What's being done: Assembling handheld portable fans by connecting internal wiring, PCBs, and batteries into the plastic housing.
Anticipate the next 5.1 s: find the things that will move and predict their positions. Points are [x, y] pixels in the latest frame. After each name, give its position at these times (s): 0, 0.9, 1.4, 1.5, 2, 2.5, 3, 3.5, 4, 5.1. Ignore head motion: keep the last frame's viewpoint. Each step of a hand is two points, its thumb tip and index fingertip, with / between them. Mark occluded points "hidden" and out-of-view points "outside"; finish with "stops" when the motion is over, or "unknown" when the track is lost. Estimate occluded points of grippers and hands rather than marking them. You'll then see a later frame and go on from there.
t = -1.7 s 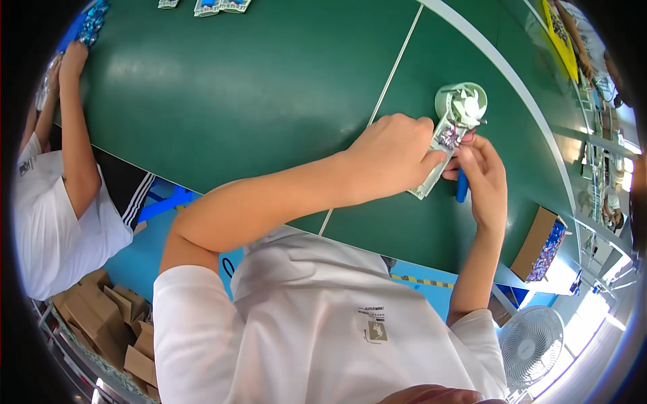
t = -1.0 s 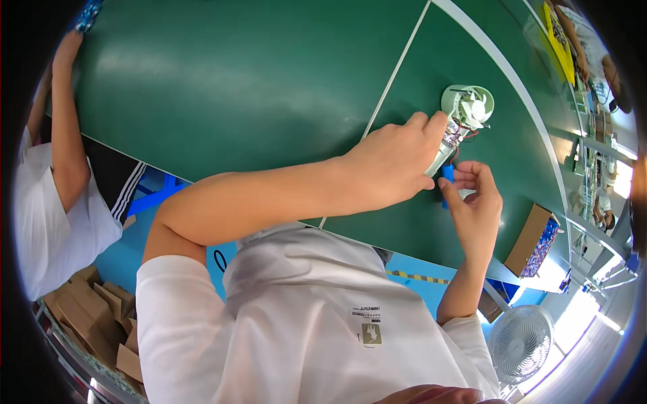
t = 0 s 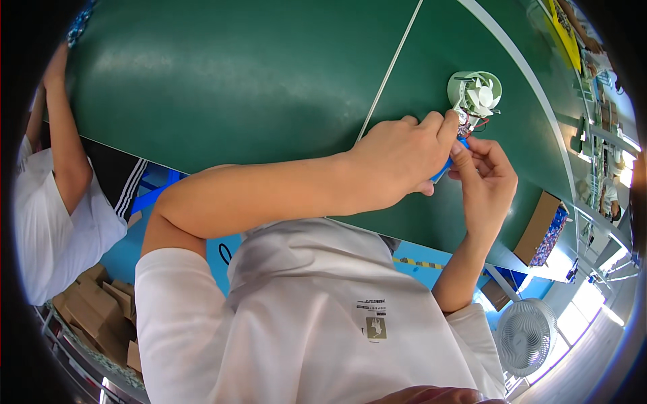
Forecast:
pale green handheld fan housing: [464, 119] [471, 132] [464, 128] [451, 120] [439, 108] [433, 81] outside outside stops
blue cylindrical battery: [448, 162] [445, 161] [437, 158] [429, 156] [418, 147] [413, 116] outside outside stops
left hand: [424, 189]/[446, 119] [424, 192]/[419, 157] [462, 138]/[430, 120] [459, 124]/[428, 117] [454, 108]/[418, 119] [437, 74]/[408, 89] outside outside [467, 3]/[463, 24] outside
right hand: [455, 143]/[460, 142] [453, 145]/[467, 150] [444, 144]/[460, 150] [434, 140]/[454, 136] [423, 132]/[446, 110] [427, 129]/[448, 98] [378, 48]/[385, 36] [379, 51]/[383, 45] [441, 27]/[416, 24] [471, 43]/[461, 66]

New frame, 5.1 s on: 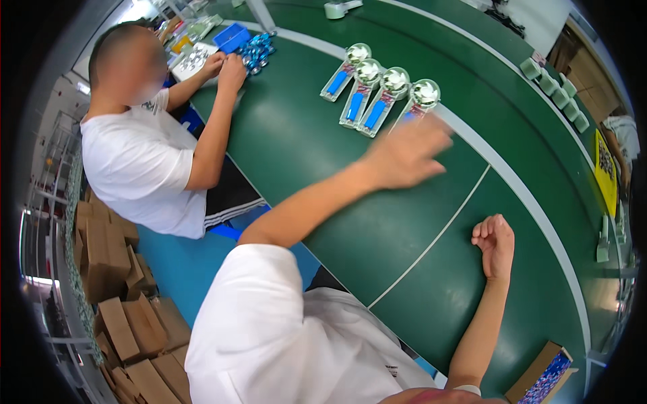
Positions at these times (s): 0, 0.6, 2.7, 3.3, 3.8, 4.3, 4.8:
left hand: [440, 174]/[446, 141] [382, 135]/[386, 98] [509, 237]/[513, 216] [505, 230]/[510, 214] [507, 234]/[512, 216] [499, 227]/[505, 208] [489, 224]/[493, 209]
right hand: [501, 214]/[492, 232] [500, 210]/[491, 225] [512, 208]/[504, 216] [512, 207]/[500, 222] [513, 208]/[503, 227] [505, 204]/[491, 219] [579, 249]/[580, 257]

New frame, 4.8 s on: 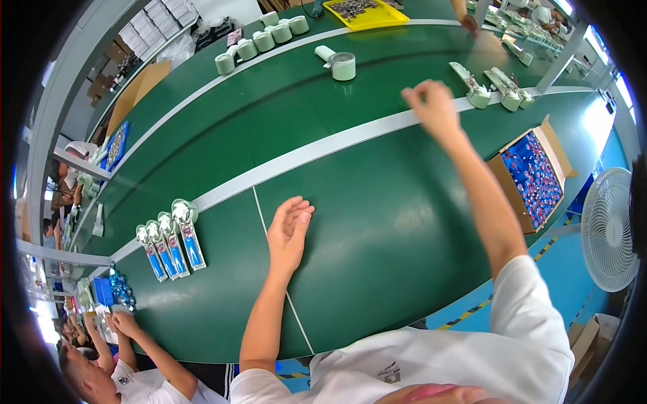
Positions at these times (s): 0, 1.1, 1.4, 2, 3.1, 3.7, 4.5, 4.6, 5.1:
pale green handheld fan housing: [471, 86] [367, 191] [309, 194] [305, 239] [351, 247] [352, 249] [358, 242] [359, 242] [362, 235]
pale green handheld fan housing: [503, 89] [517, 98] [447, 96] [384, 185] [377, 193] stops
pale green handheld fan housing: [516, 91] [524, 104] [458, 99] [407, 191] [399, 198] stops
left hand: [304, 212]/[299, 197] [366, 233]/[378, 197] [311, 231]/[303, 193] [328, 267]/[292, 235] [328, 290]/[319, 287] [314, 287]/[309, 284] [323, 285]/[315, 282] [328, 286]/[314, 281] [338, 287]/[315, 272]
right hand: [405, 93]/[418, 93] [512, 98]/[527, 94] [463, 116]/[458, 88] [431, 199]/[405, 172] [333, 273]/[340, 276] [327, 270]/[326, 267] [331, 272]/[329, 270] [333, 272]/[330, 271] [334, 266]/[331, 259]

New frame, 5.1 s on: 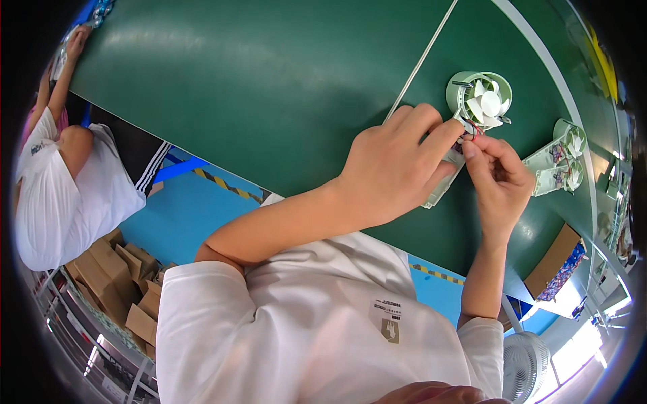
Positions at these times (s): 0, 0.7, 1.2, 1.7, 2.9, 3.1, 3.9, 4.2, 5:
right hand: [465, 144]/[469, 134] [463, 146]/[467, 140] [468, 150]/[471, 136] [494, 152]/[480, 148] [483, 148]/[479, 143] [481, 149]/[479, 143] [483, 147]/[480, 138] [477, 148]/[482, 143] [459, 140]/[459, 138]

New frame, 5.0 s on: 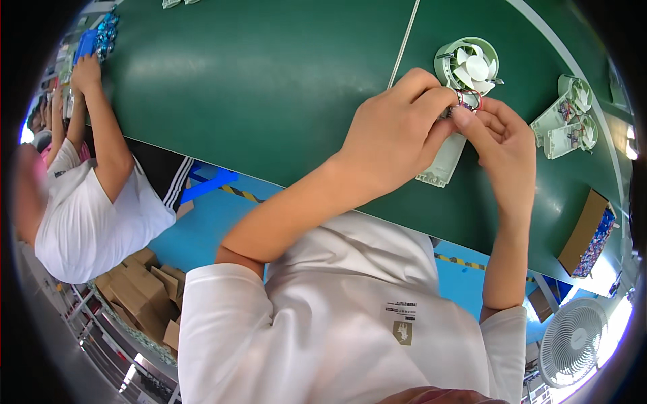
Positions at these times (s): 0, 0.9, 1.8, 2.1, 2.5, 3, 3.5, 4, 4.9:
pale green handheld fan housing: [458, 106] [460, 85] [460, 85] [460, 85] [460, 85] [460, 85] [460, 85] [466, 85] [467, 87]
blue cylindrical battery: hidden hidden [568, 197] [521, 217] [504, 201] [510, 187] [510, 171] [511, 131] [511, 125]
left hand: [448, 122]/[451, 103] [427, 99]/[421, 58] [486, 173]/[507, 142] [475, 188]/[497, 157] [464, 180]/[477, 170] [465, 169]/[473, 158] [466, 171]/[472, 145] [458, 169]/[466, 145] [453, 177]/[469, 148]
right hand: [460, 110]/[462, 110] [612, 228]/[613, 227] [590, 166]/[586, 128] [485, 202]/[517, 128] [475, 191]/[478, 155] [479, 175]/[480, 168] [489, 154]/[488, 145] [488, 112]/[488, 104] [481, 106]/[491, 101]

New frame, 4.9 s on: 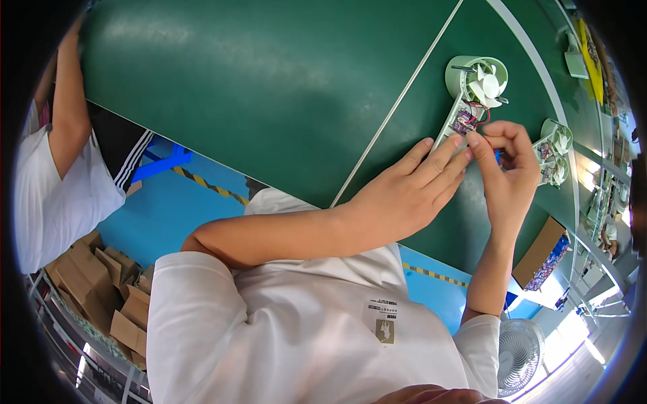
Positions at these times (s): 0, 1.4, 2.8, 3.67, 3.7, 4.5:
pale green handheld fan housing: [466, 115] [459, 140] [450, 132] [434, 49] [426, 30] outside
blue cylindrical battery: [497, 158] [448, 199] [427, 166] [417, 79] [413, 58] outside
left hand: [432, 194]/[453, 169] [412, 207]/[431, 172] [420, 191]/[427, 133] [444, 46]/[415, 53] [437, 25]/[409, 31] outside
right hand: [475, 135]/[484, 132] [459, 193]/[464, 179] [438, 160]/[463, 137] [448, 100]/[462, 78] [446, 82]/[460, 62] [432, 42]/[445, 28]

